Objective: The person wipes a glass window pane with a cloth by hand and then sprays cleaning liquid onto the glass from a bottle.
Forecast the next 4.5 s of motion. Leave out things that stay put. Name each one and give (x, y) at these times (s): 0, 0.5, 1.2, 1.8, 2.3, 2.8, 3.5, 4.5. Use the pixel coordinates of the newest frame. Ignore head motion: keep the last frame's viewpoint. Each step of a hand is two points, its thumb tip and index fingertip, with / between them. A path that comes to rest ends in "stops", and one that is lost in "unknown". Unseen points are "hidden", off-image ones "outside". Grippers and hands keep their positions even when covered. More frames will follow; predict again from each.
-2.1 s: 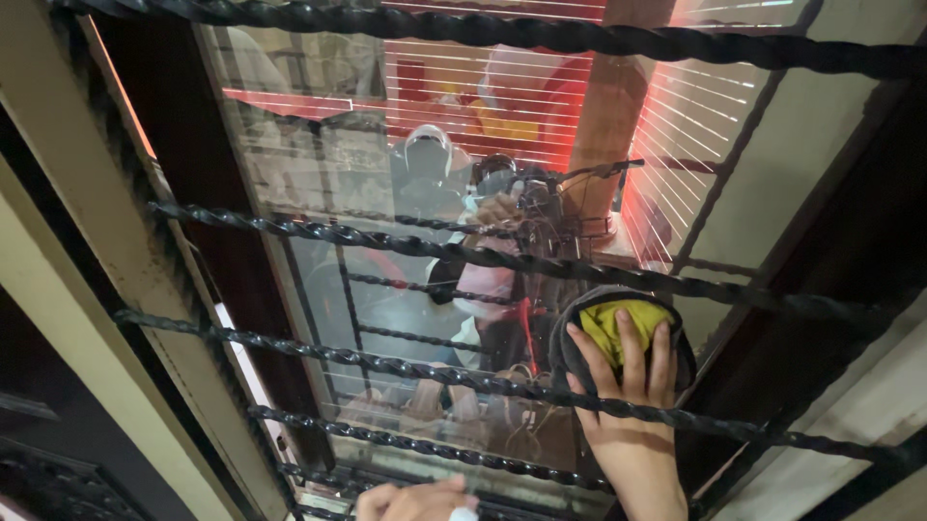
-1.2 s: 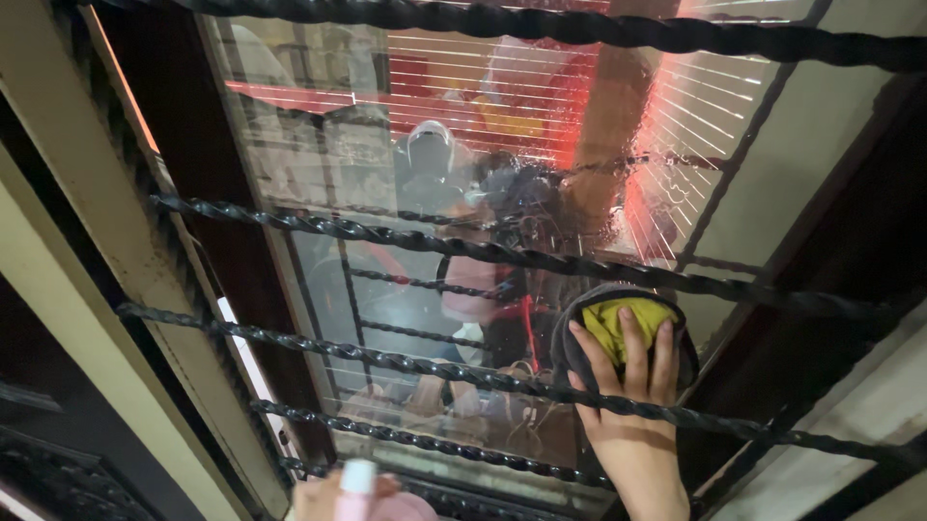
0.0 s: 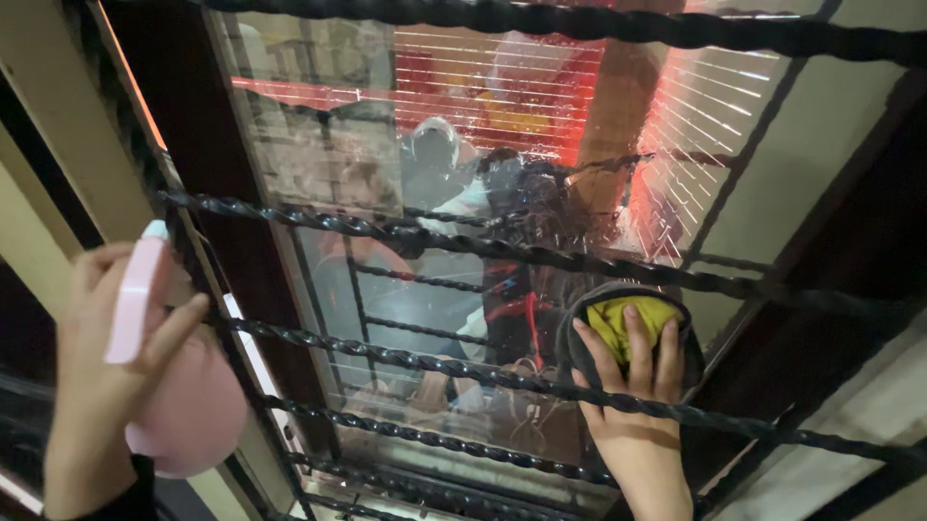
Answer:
yellow and grey cloth: (630, 336) (630, 339) (658, 328) (632, 331) (513, 316) (330, 275) (619, 307) (325, 248)
left hand: (199, 303)/(159, 272) (244, 340)/(199, 292) (635, 361)/(700, 385) (639, 362)/(693, 354) (514, 339)/(559, 329) (352, 324)/(353, 259) (627, 338)/(667, 287) (372, 299)/(322, 208)
right hand: (577, 374)/(581, 325) (578, 378)/(583, 327) (651, 372)/(747, 327) (648, 389)/(705, 335) (637, 389)/(698, 345) (630, 384)/(694, 339) (650, 388)/(723, 344) (630, 368)/(696, 316)

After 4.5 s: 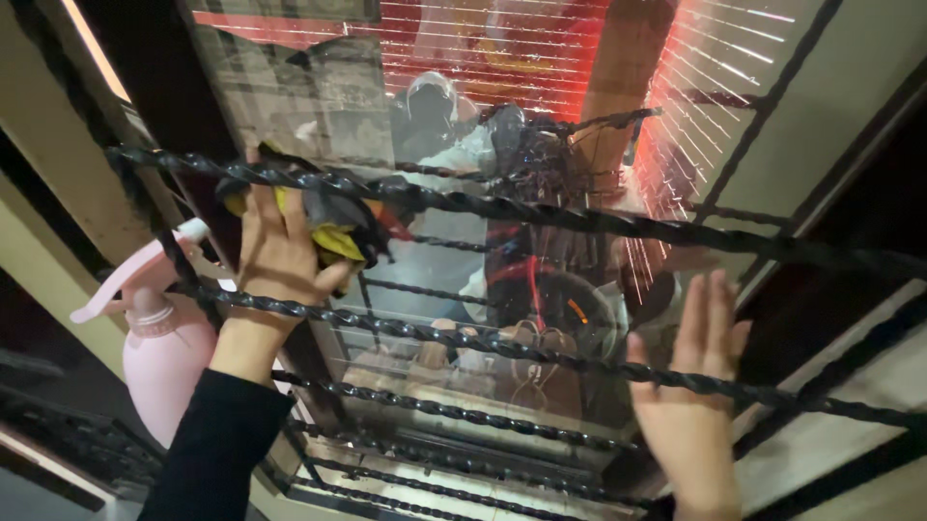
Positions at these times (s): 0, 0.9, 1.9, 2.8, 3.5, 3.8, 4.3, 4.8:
yellow and grey cloth: (307, 214) (682, 256) (281, 181) (277, 201) stops
left hand: (362, 269)/(300, 170) (674, 287)/(724, 231) (327, 237)/(271, 130) (315, 246)/(260, 156) (314, 249)/(269, 171) (315, 246)/(264, 173) (313, 246)/(261, 173) (312, 251)/(268, 163)
right hand: (638, 339)/(714, 282) (676, 354)/(785, 317) (680, 352)/(804, 325) (640, 349)/(699, 290) (606, 379)/(637, 304) (597, 383)/(631, 306) (589, 383)/(623, 306) (610, 379)/(642, 309)

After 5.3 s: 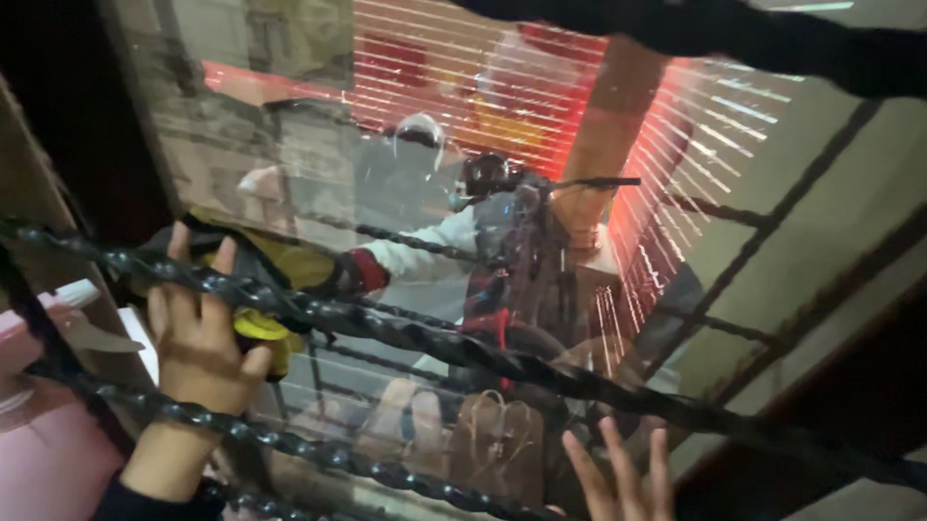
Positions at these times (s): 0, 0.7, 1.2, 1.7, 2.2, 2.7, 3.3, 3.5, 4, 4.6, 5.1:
yellow and grey cloth: (243, 287) (197, 232) (353, 256) (719, 353) (207, 220) (237, 304) (489, 435) (592, 440) (785, 284) (279, 21) (236, 191)
left hand: (267, 339)/(226, 242) (266, 270)/(149, 182) (413, 318)/(386, 221) (723, 382)/(789, 350) (285, 248)/(236, 159) (267, 345)/(241, 274) (479, 517)/(547, 471) (576, 453)/(657, 491) (705, 361)/(890, 311) (368, 138)/outside (275, 267)/(276, 139)
right hand: (553, 493)/(577, 440) (596, 468)/(654, 416) (597, 461)/(670, 414) (651, 483)/(762, 473) (649, 488)/(748, 464) outside (692, 442)/(871, 393) (697, 459)/(867, 418) (666, 445)/(838, 397) (657, 434)/(832, 380) (655, 438)/(840, 381)

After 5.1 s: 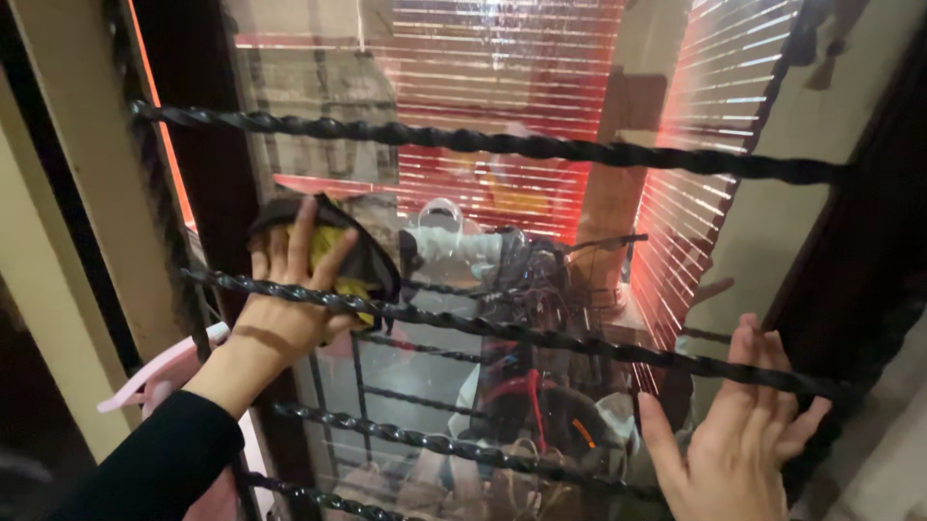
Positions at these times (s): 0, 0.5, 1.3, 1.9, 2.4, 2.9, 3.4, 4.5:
yellow and grey cloth: (326, 260) (682, 283) (644, 32) (254, 65) (281, 196) (370, 332) (653, 253) (512, 363)
left hand: (348, 315)/(354, 223) (692, 322)/(765, 294) (701, 123)/outside (324, 101)/(259, 4) (340, 244)/(288, 155) (347, 359)/(436, 356) (622, 313)/(684, 266) (461, 407)/(552, 403)
right hand: (642, 406)/(753, 336) (641, 412)/(762, 349) (654, 407)/(745, 354) (667, 408)/(750, 349) (676, 433)/(738, 374) (635, 438)/(757, 372) (643, 445)/(777, 378) (644, 449)/(765, 378)

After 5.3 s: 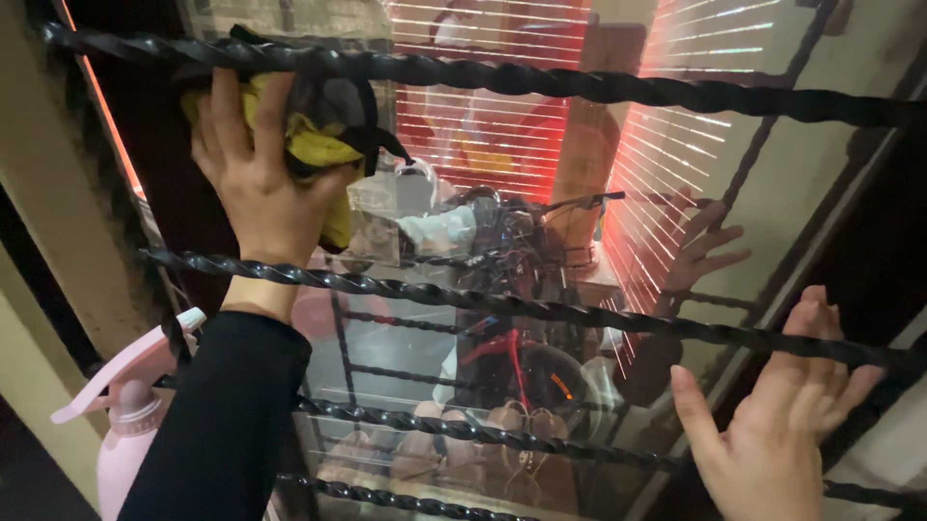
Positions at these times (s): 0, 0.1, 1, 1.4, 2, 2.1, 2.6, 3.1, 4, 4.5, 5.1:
yellow and grey cloth: (290, 127) (288, 126) (289, 136) (289, 139) (288, 140) (286, 140) (286, 137) (287, 136) (287, 139) (295, 146) (296, 146)
left hand: (342, 169)/(284, 86) (344, 170)/(284, 87) (353, 175)/(287, 88) (349, 178)/(285, 92) (345, 179)/(287, 94) (344, 180)/(288, 94) (344, 178)/(288, 92) (344, 179)/(286, 93) (342, 180)/(290, 98) (344, 181)/(294, 103) (341, 187)/(293, 105)
right hand: (674, 380)/(812, 309) (675, 381)/(811, 311) (676, 378)/(798, 307) (676, 381)/(801, 312) (677, 386)/(806, 317) (675, 385)/(806, 315) (678, 387)/(807, 315) (672, 376)/(799, 308) (673, 381)/(804, 311) (660, 372)/(803, 296) (643, 356)/(755, 292)

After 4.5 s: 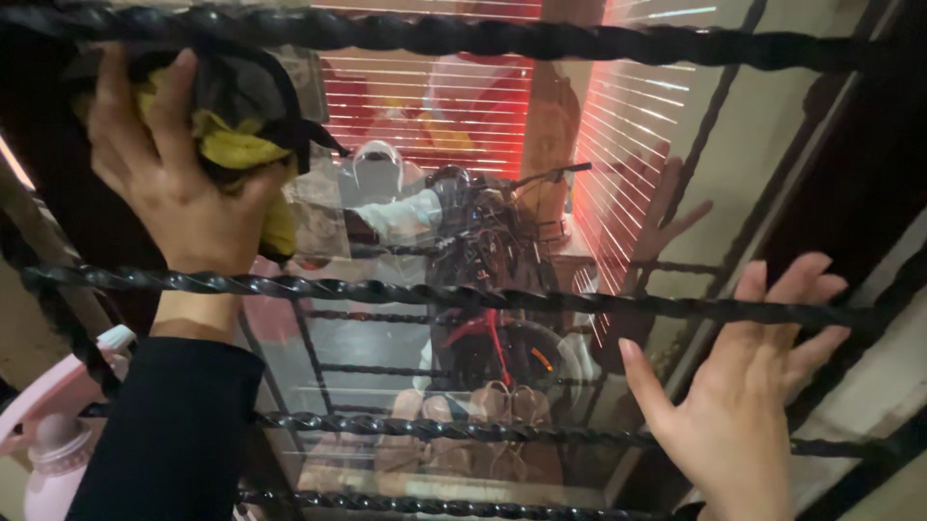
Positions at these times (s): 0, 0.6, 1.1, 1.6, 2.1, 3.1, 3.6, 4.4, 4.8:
left hand: (271, 169)/(191, 78) (268, 176)/(191, 81) (269, 174)/(189, 80) (267, 170)/(191, 80) (272, 177)/(192, 80) (267, 173)/(186, 83) (253, 181)/(186, 89) (260, 178)/(188, 87) (263, 184)/(194, 94)
right hand: (624, 354)/(765, 264) (607, 338)/(716, 262) (605, 354)/(722, 265) (605, 352)/(725, 268) (605, 348)/(727, 264) (594, 346)/(721, 266) (594, 345)/(718, 267) (598, 349)/(723, 270) (612, 324)/(714, 253)

